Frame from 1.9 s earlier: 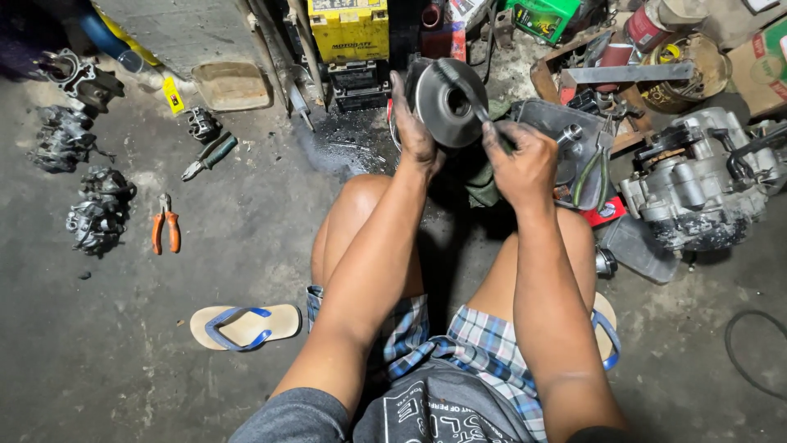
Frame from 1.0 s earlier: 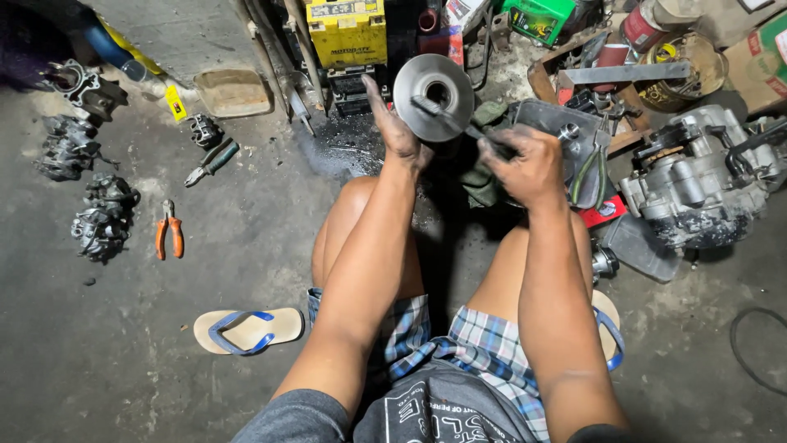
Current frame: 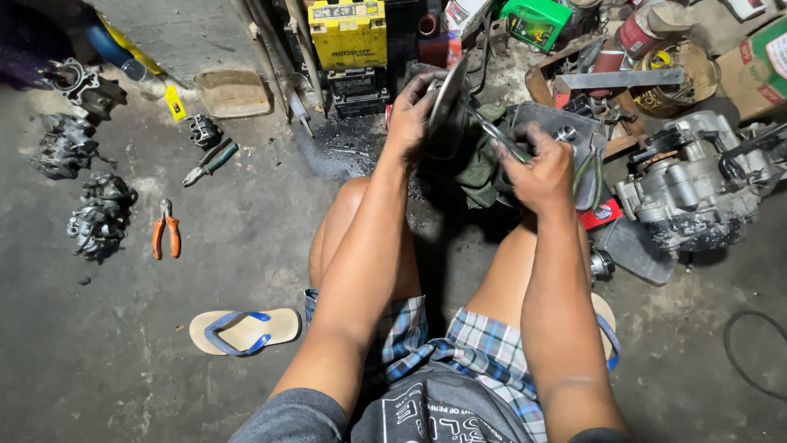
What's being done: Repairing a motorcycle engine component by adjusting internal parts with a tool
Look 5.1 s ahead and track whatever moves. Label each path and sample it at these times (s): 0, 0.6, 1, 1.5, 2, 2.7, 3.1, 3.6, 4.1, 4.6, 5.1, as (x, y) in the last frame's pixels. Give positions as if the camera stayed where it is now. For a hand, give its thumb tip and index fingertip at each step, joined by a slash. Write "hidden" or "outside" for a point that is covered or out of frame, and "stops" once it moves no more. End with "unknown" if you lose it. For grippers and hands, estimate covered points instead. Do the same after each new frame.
round metal pulley disc with hub: (446, 95) (452, 96) (454, 97) (461, 100) (455, 95) (443, 89) (449, 91) (451, 90) (440, 87) (419, 87) (423, 90)
green-handled toothbrush: (494, 132) (493, 133) (488, 135) (491, 128) (489, 128) (490, 122) (480, 122) (461, 125) (511, 128) (483, 138) (470, 116)
left hand: (438, 94)/(445, 77) (443, 98)/(448, 73) (454, 104)/(453, 70) (460, 110)/(456, 73) (454, 99)/(449, 67) (432, 87)/(435, 68) (433, 92)/(441, 88) (434, 97)/(445, 92) (421, 96)/(432, 88) (387, 81)/(412, 69) (375, 82)/(414, 65)
right hand: (500, 150)/(510, 143) (501, 141)/(508, 140) (495, 144)/(504, 160) (497, 138)/(503, 137) (500, 135)/(497, 146) (506, 139)/(500, 153) (483, 134)/(484, 132) (468, 141)/(473, 139) (504, 132)/(513, 120) (484, 146)/(484, 136) (485, 137)/(487, 122)

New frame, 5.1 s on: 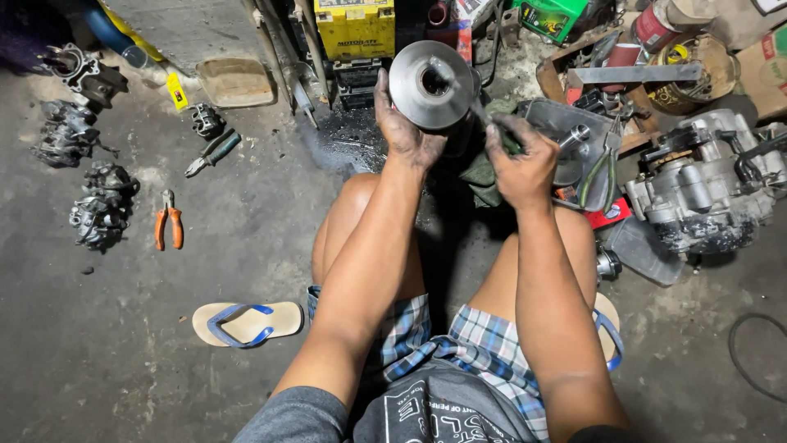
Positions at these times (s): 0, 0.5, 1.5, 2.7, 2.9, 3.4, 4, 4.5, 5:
round metal pulley disc with hub: (430, 84) (427, 85) (421, 83) (423, 85) (428, 86) (434, 90) (444, 93) (451, 98) (456, 101)
green-handled toothbrush: (478, 111) (473, 119) (475, 132) (459, 136) (460, 137) (470, 131) (478, 121) (482, 120) (496, 105)
left hand: (381, 75)/(421, 57) (377, 77)/(414, 60) (371, 82)/(404, 61) (373, 86)/(407, 65) (380, 87)/(412, 67) (386, 89)/(415, 69) (389, 91)/(424, 70) (400, 89)/(435, 70) (408, 90)/(436, 72)
right hand: (493, 133)/(496, 117) (495, 142)/(498, 126) (495, 149)/(495, 133) (490, 156)/(490, 143) (487, 154)/(486, 141) (487, 148)/(487, 135) (493, 139)/(494, 126) (492, 135)/(496, 124) (509, 128)/(514, 117)

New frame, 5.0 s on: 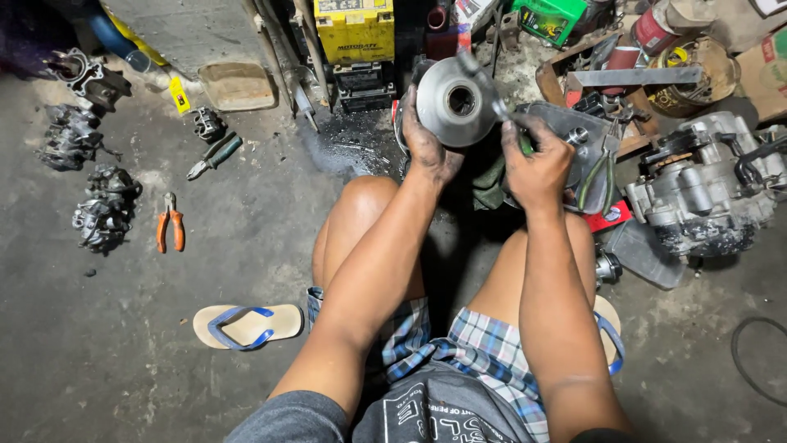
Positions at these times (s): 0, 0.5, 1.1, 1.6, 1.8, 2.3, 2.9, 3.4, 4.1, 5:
round metal pulley disc with hub: (457, 102) (440, 93) (430, 88) (424, 86) (422, 83) (421, 82) (428, 78) (428, 78) (417, 80) (411, 74)
green-handled toothbrush: (498, 106) (490, 110) (497, 120) (482, 120) (477, 117) (465, 137) (458, 123) (477, 116) (495, 118) (465, 153)
left hand: (410, 91)/(438, 73) (392, 87)/(423, 72) (382, 88)/(417, 67) (375, 88)/(408, 65) (377, 84)/(405, 62) (377, 73)/(421, 60) (396, 78)/(439, 62) (399, 78)/(443, 59) (405, 78)/(421, 60) (404, 77)/(417, 60)
right hand: (511, 130)/(516, 118) (507, 132)/(515, 124) (509, 139)/(512, 125) (503, 144)/(507, 131) (497, 141)/(498, 135) (474, 151)/(477, 143) (478, 139)/(476, 132) (493, 142)/(499, 126) (509, 137)/(510, 120) (456, 120)/(459, 117)

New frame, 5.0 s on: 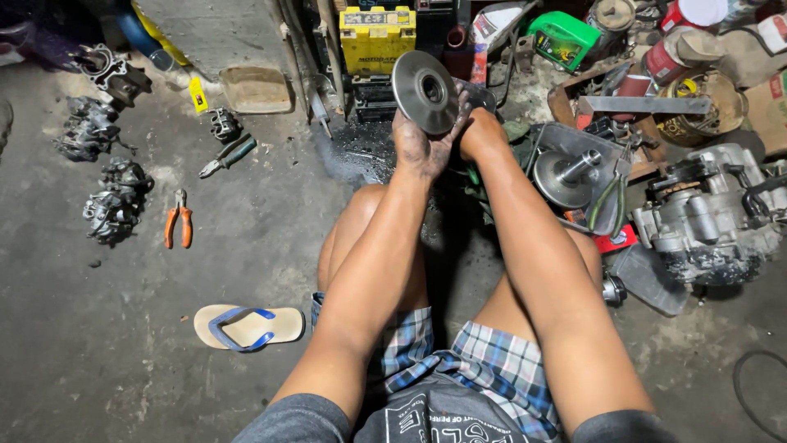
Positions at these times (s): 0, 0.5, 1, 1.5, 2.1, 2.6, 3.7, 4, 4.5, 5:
round metal pulley disc with hub: (425, 92) (426, 89) (448, 88) (463, 96) (458, 98) (460, 103) (459, 104) (457, 105) (462, 110) (456, 115)
green-handled toothbrush: (472, 170) (463, 174) (501, 147) (539, 109) (509, 131) (500, 129) (508, 135) (502, 138) (498, 125) (512, 136)
left hand: (418, 95)/(432, 79) (420, 87)/(433, 86) (457, 96)/(438, 80) (455, 99)/(427, 82) (454, 98)/(423, 84) (461, 93)/(442, 89) (425, 91)/(441, 90) (419, 93)/(428, 89) (424, 97)/(434, 97) (404, 94)/(433, 86)
right hand: (465, 137)/(468, 135) (462, 139)/(466, 133) (500, 150)/(506, 146) (547, 138)/(553, 135) (522, 155)/(523, 137) (507, 151)/(508, 140) (517, 152)/(523, 132) (505, 152)/(510, 143) (506, 148)/(510, 138) (526, 159)/(528, 139)

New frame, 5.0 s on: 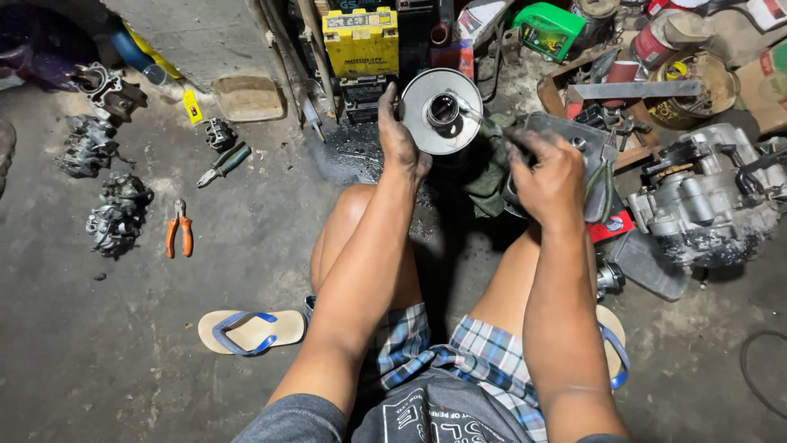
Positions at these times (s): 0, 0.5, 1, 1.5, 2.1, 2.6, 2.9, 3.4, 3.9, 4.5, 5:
round metal pulley disc with hub: (441, 111) (430, 104) (427, 101) (439, 105) (431, 105) (423, 96) (443, 99) (467, 119) (453, 114) (436, 103) (444, 104)
green-handled toothbrush: (496, 128) (490, 126) (488, 118) (489, 117) (490, 125) (470, 154) (462, 152) (476, 131) (512, 130) (473, 139) (494, 115)
left hand: (387, 93)/(417, 83) (380, 91)/(406, 79) (377, 87)/(397, 86) (389, 87)/(418, 86) (381, 92)/(409, 89) (354, 98)/(394, 81) (360, 104)/(414, 79) (383, 96)/(434, 91) (412, 91)/(431, 85) (433, 93)/(428, 76) (422, 93)/(430, 70)
right hand: (511, 150)/(512, 130) (504, 148)/(506, 128) (507, 147)/(505, 131) (506, 145)/(511, 128) (507, 151)/(507, 131) (493, 179)/(490, 165) (481, 175)/(480, 163) (491, 159)/(490, 148) (524, 156)/(531, 134) (487, 158)/(487, 138) (509, 144)/(513, 129)

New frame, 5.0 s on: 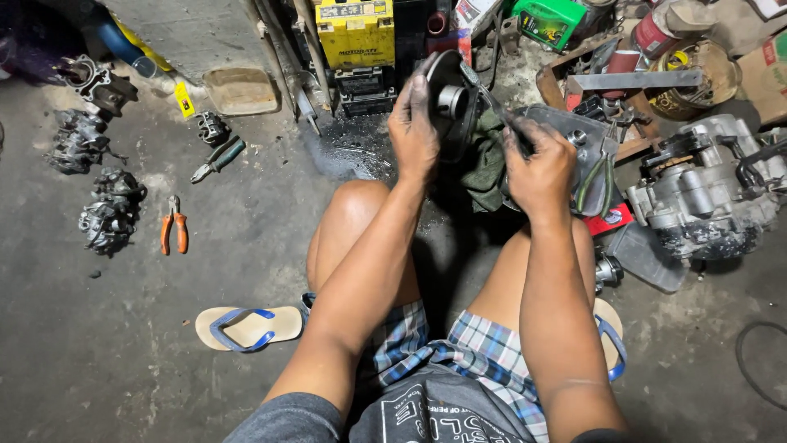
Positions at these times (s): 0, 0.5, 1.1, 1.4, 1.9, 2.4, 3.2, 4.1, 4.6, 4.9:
round metal pulley disc with hub: (444, 96) (434, 92) (456, 96) (458, 106) (460, 97) (461, 92) (449, 84) (447, 73) (446, 65) (449, 63)
green-handled toothbrush: (496, 107) (477, 146) (499, 121) (494, 118) (499, 121) (494, 117) (474, 126) (492, 108) stops
left hand: (422, 85)/(430, 60) (424, 81)/(425, 64) (444, 99)/(449, 89) (438, 88)/(447, 85) (460, 99)/(445, 70) (464, 105)/(439, 70) (417, 80)/(439, 64) (440, 87)/(425, 53) (464, 101)/(425, 48) (464, 104)/(436, 58)
right hand: (510, 136)/(516, 121) (496, 162)/(493, 148) (507, 142)/(511, 124) (506, 144)/(508, 126) (508, 141)/(508, 124) (505, 142)/(503, 126) (483, 151)/(484, 134) (501, 135)/(507, 108) (499, 144)/(502, 116) (497, 145)/(500, 116)

